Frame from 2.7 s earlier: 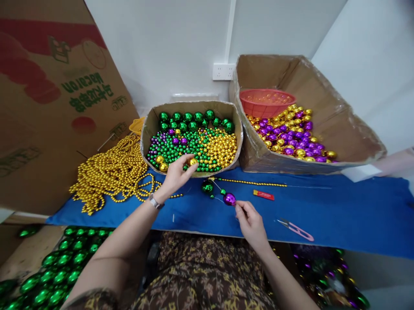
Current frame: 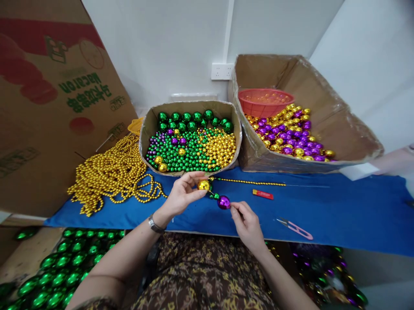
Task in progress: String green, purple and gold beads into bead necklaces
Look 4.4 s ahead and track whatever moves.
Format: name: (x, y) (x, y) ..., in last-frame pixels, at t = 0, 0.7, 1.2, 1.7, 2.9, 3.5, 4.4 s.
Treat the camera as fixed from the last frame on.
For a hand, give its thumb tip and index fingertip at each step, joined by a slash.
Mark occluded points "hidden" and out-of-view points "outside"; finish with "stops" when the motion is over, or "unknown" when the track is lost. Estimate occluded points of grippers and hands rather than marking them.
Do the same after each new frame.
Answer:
large gold bead: (204, 186) (205, 187) (204, 186) (204, 185) (189, 160) stops
large gold bead: (158, 160) (158, 160) (158, 160) (158, 160) (158, 160) (173, 167) (194, 178)
left hand: (206, 192)/(204, 174) (208, 191)/(205, 176) (205, 189)/(204, 175) (206, 190)/(203, 174) (193, 161)/(189, 154) (169, 168)/(168, 163) (197, 183)/(196, 170)

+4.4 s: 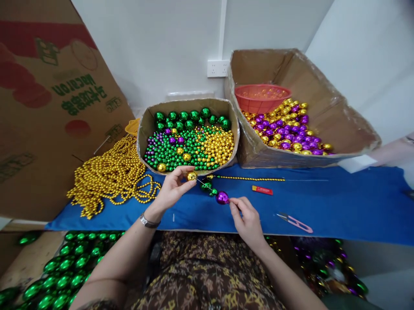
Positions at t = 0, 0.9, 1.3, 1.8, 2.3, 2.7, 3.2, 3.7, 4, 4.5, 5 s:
large gold bead: (192, 177) (201, 183) (205, 188) (219, 191) (229, 187) (226, 186) (215, 184) (213, 186) stops
large purple bead: (222, 198) (223, 199) (221, 200) (227, 203) (236, 202) (235, 200) (227, 198) (227, 200) stops
small purple bead: hidden hidden hidden hidden hidden hidden (193, 166) (200, 172) (201, 174) stops
long beading needle: (206, 186) (211, 190) (211, 186) (210, 181) (208, 180) (207, 178) (206, 176) (206, 179) stops
left hand: (196, 181)/(194, 169) (203, 189)/(201, 174) (208, 193)/(206, 178) (200, 167)/(207, 165) (169, 148)/(172, 147) (153, 151)/(154, 152) (192, 163)/(195, 161) (200, 171)/(201, 170) (200, 173)/(200, 171) (202, 176)/(198, 172) (204, 178)/(201, 174)
right hand: (232, 203)/(226, 200) (231, 203)/(226, 202) (227, 204)/(224, 200) (230, 206)/(228, 200) (239, 207)/(239, 201) (237, 204)/(236, 198) stops

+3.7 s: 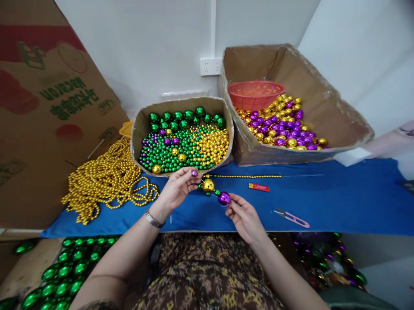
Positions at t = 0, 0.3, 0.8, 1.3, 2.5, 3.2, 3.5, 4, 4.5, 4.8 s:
large gold bead: (208, 186) (208, 187) (208, 188) (209, 188) (235, 196) (214, 207) (204, 212) stops
large purple bead: (224, 199) (224, 199) (225, 200) (225, 200) (228, 205) (214, 200) (208, 198) (198, 194) stops
small purple bead: (194, 173) (195, 175) (194, 176) (195, 178) (236, 190) (226, 207) (221, 216) stops
large green bead: hidden hidden hidden hidden hidden hidden hidden hidden (209, 141) (204, 159)
long beading needle: (201, 179) (201, 180) (200, 181) (201, 182) (238, 161) (412, 159) (368, 151) (278, 167) (238, 170) (226, 179)
left hand: (194, 172)/(195, 171) (194, 174)/(194, 171) (196, 177)/(193, 173) (198, 179)/(195, 175) (226, 171)/(225, 158) (210, 195)/(211, 191) (217, 184)/(217, 178) (226, 124)/(225, 115) (206, 135)/(209, 133) (200, 154)/(204, 151)
right hand: (231, 202)/(229, 195) (231, 201)/(229, 195) (231, 202)/(229, 196) (233, 202)/(230, 196) (241, 176)/(233, 175) (378, 159)/(370, 163) (336, 166)/(329, 163) (274, 179)/(265, 176) (249, 190)/(241, 183) (242, 198)/(233, 190)

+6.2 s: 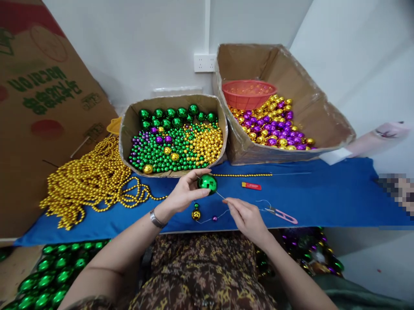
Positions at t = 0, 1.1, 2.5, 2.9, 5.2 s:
large gold bead: (196, 215) (196, 215) (196, 215) (196, 215) (214, 208)
small purple bead: (215, 219) (215, 219) (215, 219) (215, 219) (222, 207)
large green bead: (207, 184) (222, 188) (220, 204) (222, 206) (232, 205)
small gold bead: hidden (202, 163) hidden hidden (242, 204)
long beading needle: (220, 195) (212, 177) (219, 189) (221, 181) hidden
partly strung bead necklace: (211, 175) (211, 175) (211, 175) (211, 175) (204, 180)
left hand: (210, 192)/(210, 172) (201, 163)/(203, 160) (213, 185)/(214, 187) (212, 178)/(215, 177) (202, 209)/(209, 202)
right hand: (230, 205)/(222, 200) (234, 202)/(227, 198) (230, 199)/(225, 193) (228, 193)/(222, 195) outside/(392, 172)

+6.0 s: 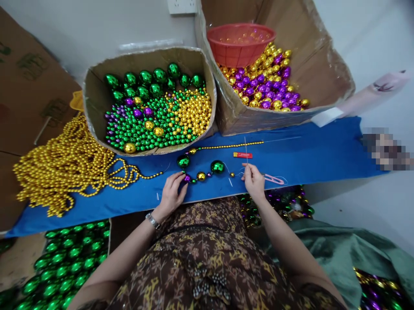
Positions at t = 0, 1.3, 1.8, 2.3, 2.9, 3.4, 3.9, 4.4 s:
long beading needle: (246, 152) (237, 154) (236, 154) (236, 155) (236, 155) (236, 154) (248, 149) (220, 149)
left hand: (186, 185)/(187, 174) (183, 183)/(184, 174) (185, 184)/(184, 178) (185, 184)/(186, 178) (184, 184)/(185, 178) (182, 183)/(182, 176) (199, 182)/(202, 176) (226, 156)/(230, 146)
right hand: (247, 167)/(242, 164) (242, 168)/(237, 165) (241, 169)/(237, 165) (241, 169)/(236, 165) (240, 169)/(236, 165) (241, 169)/(236, 164) (255, 166)/(250, 161) (240, 160)/(233, 156)

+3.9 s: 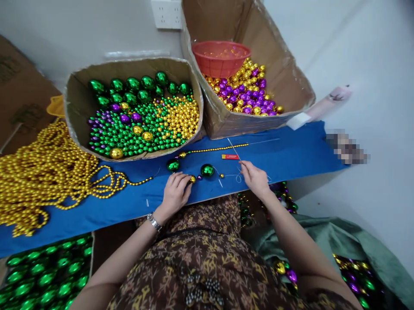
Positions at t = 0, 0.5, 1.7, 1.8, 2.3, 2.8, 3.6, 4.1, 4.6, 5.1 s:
long beading needle: (235, 151) (209, 150) (117, 137) (104, 135) (183, 174) (181, 174) (178, 168) (204, 144) (213, 155) hidden
partly strung bead necklace: (183, 155) (181, 156) (181, 156) (181, 156) (181, 156) (181, 156) (184, 161) (190, 159) (183, 165) (182, 166)
left hand: (190, 185)/(193, 178) (214, 155)/(218, 147) unknown
right hand: (242, 166)/(238, 162) (228, 159)/(221, 156) (235, 154)/(237, 148) (227, 154)/(228, 144) (197, 180)/(191, 177) (198, 178)/(193, 179) (193, 168)/(187, 169) (215, 147)/(206, 142) (221, 158)/(218, 161) (191, 156)/(191, 159)

